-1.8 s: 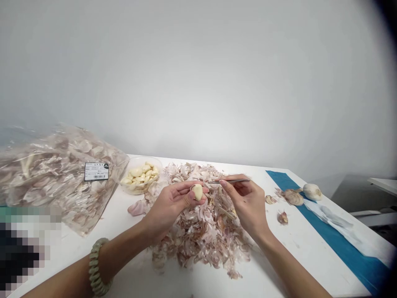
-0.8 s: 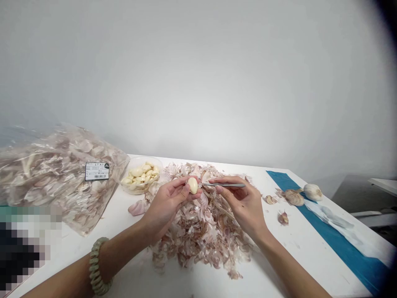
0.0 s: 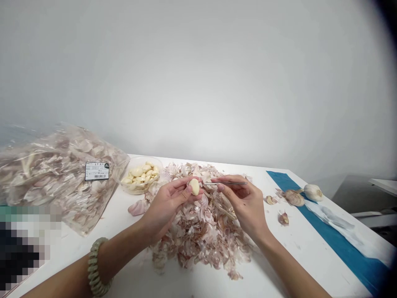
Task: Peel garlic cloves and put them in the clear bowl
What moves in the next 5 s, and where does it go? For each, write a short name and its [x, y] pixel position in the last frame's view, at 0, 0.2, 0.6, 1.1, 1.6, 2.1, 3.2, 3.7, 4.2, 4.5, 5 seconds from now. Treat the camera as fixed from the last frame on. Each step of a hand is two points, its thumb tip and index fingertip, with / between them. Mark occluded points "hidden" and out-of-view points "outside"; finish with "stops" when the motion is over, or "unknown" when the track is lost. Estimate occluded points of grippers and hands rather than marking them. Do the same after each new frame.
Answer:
metal tweezers: [225, 184] [226, 182] [225, 181] [225, 183] [227, 186] [227, 186] [226, 186] [226, 186] [226, 185] [234, 182] [225, 189]
left hand: [194, 186]/[197, 178] [195, 186]/[198, 177] [196, 186]/[200, 178] [196, 187]/[201, 179] [199, 192]/[205, 182] [198, 193]/[205, 183] [198, 190]/[203, 181] [197, 189]/[200, 179] stops
right hand: [219, 185]/[218, 180] [220, 184]/[219, 180] [223, 181]/[222, 179] [221, 182]/[220, 182] [221, 186]/[220, 185] [221, 187]/[221, 185] [219, 186]/[218, 186] [220, 185]/[220, 184] [220, 186]/[219, 185] [228, 181]/[219, 178] [217, 189]/[215, 187]

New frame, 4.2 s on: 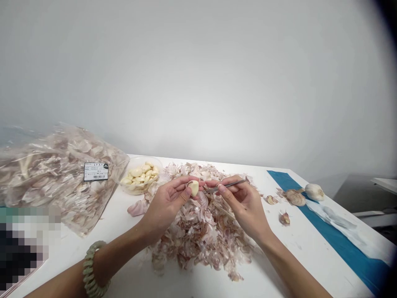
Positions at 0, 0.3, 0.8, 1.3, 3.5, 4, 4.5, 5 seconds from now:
peeled garlic clove: [194, 188] [194, 188] [194, 189] [195, 189] [189, 181] [188, 184] [190, 187] [193, 190]
metal tweezers: [226, 185] [234, 182] [225, 189] hidden hidden hidden [316, 231] [225, 193]
left hand: [195, 187]/[199, 178] [195, 186]/[199, 180] [196, 187]/[199, 180] [196, 189]/[200, 179] [192, 184]/[189, 174] [196, 191]/[191, 176] [195, 193]/[191, 181] [201, 197]/[196, 185]
right hand: [220, 186]/[219, 186] [228, 181]/[219, 179] [217, 189]/[215, 187] [221, 185]/[215, 179] unknown

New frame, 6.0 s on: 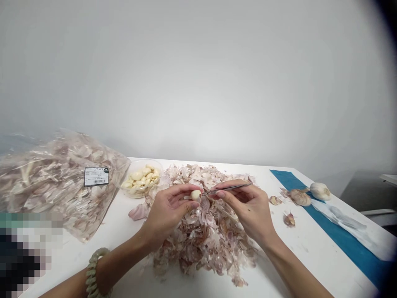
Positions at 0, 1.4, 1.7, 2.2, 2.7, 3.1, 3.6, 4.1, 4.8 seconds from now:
peeled garlic clove: [195, 195] [197, 196] [196, 194] [196, 195] [192, 191] [189, 188] [189, 188] [190, 190] [195, 196]
metal tweezers: [227, 189] [226, 190] [226, 190] [227, 192] [224, 199] [225, 199] [225, 187] [228, 183] [229, 200]
left hand: [202, 202]/[200, 190] [203, 203]/[201, 190] [201, 201]/[199, 189] [201, 200]/[198, 188] [194, 191]/[193, 183] [189, 184]/[193, 180] [189, 185]/[190, 180] [197, 195]/[192, 183] [201, 204]/[197, 190]
right hand: [217, 192]/[216, 188] [218, 190]/[217, 188] [219, 192]/[219, 190] [220, 194]/[221, 191] [218, 201]/[217, 200] [217, 203]/[217, 202] [219, 186]/[218, 186] [220, 184]/[219, 182] [216, 203]/[213, 197]

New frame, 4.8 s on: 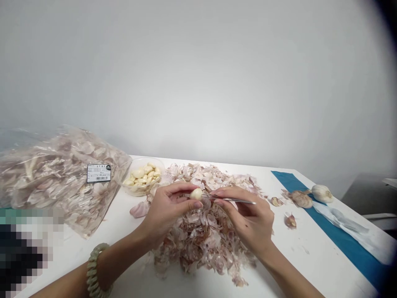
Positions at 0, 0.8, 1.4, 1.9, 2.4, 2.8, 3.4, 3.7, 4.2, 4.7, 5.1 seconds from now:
peeled garlic clove: [197, 195] [196, 194] [196, 190] [193, 190] [190, 187] [188, 185] [184, 181] [182, 179] [188, 184] [191, 188] [192, 190]
metal tweezers: [231, 199] [229, 207] [229, 211] [226, 213] [224, 214] [223, 214] [227, 213] [231, 212] [225, 207] [226, 212] [226, 215]
left hand: [203, 203]/[199, 189] [202, 203]/[199, 188] [196, 188]/[197, 183] [193, 184]/[196, 184] [187, 181]/[192, 180] [185, 179]/[191, 180] [181, 175]/[188, 177] [179, 173]/[186, 176] [185, 178]/[192, 179] [189, 180]/[194, 180] [190, 181]/[196, 182]
right hand: [218, 202]/[216, 196] [219, 206]/[213, 201] [217, 209]/[214, 205] [214, 212]/[210, 210] [213, 213]/[210, 212] [214, 213]/[210, 214] [215, 211]/[211, 211] [217, 210]/[213, 210] [215, 205]/[211, 200] [213, 209]/[208, 205] [219, 210]/[208, 208]

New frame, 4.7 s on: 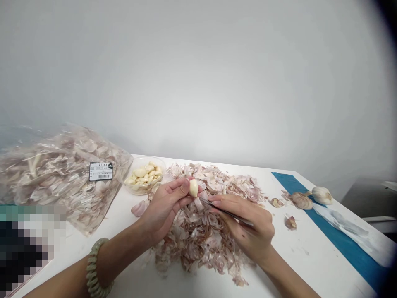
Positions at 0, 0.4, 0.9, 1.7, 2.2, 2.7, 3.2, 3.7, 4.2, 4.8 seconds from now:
peeled garlic clove: [194, 188] [194, 190] [195, 191] [196, 194] [195, 191] [195, 191] [198, 197] [198, 197] [198, 198] [201, 196]
metal tweezers: [229, 212] [229, 215] [225, 216] [221, 218] [238, 205] [221, 194] [240, 205] [238, 211] stops
left hand: [192, 180]/[196, 179] [192, 181]/[198, 182] [192, 184]/[200, 188] [194, 185]/[200, 192] [193, 188]/[194, 182] [201, 192]/[197, 183] [208, 205]/[201, 192] [205, 205]/[202, 191] [205, 204]/[202, 192] [199, 190]/[204, 187]
right hand: [216, 209]/[211, 204] [221, 210]/[212, 208] [219, 213]/[210, 212] [216, 215]/[207, 216] [223, 203]/[222, 202] [221, 194]/[212, 188] [227, 204]/[226, 201] [223, 210]/[221, 203] [223, 210]/[221, 207] [224, 210]/[222, 208]

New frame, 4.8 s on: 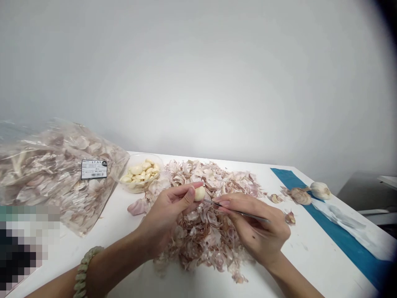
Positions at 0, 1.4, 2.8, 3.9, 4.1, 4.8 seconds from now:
peeled garlic clove: [199, 194] [192, 189] [195, 193] stops
metal tweezers: [239, 211] [226, 196] [243, 208] [228, 216] [229, 216] [232, 215]
left hand: [197, 187]/[202, 184] [194, 183]/[193, 185] [201, 190]/[192, 193] [203, 193]/[189, 191] stops
right hand: [224, 207]/[222, 206] [221, 197]/[217, 191] [227, 204]/[226, 199] [216, 211]/[213, 207] [217, 210]/[214, 206] [221, 209]/[218, 208]

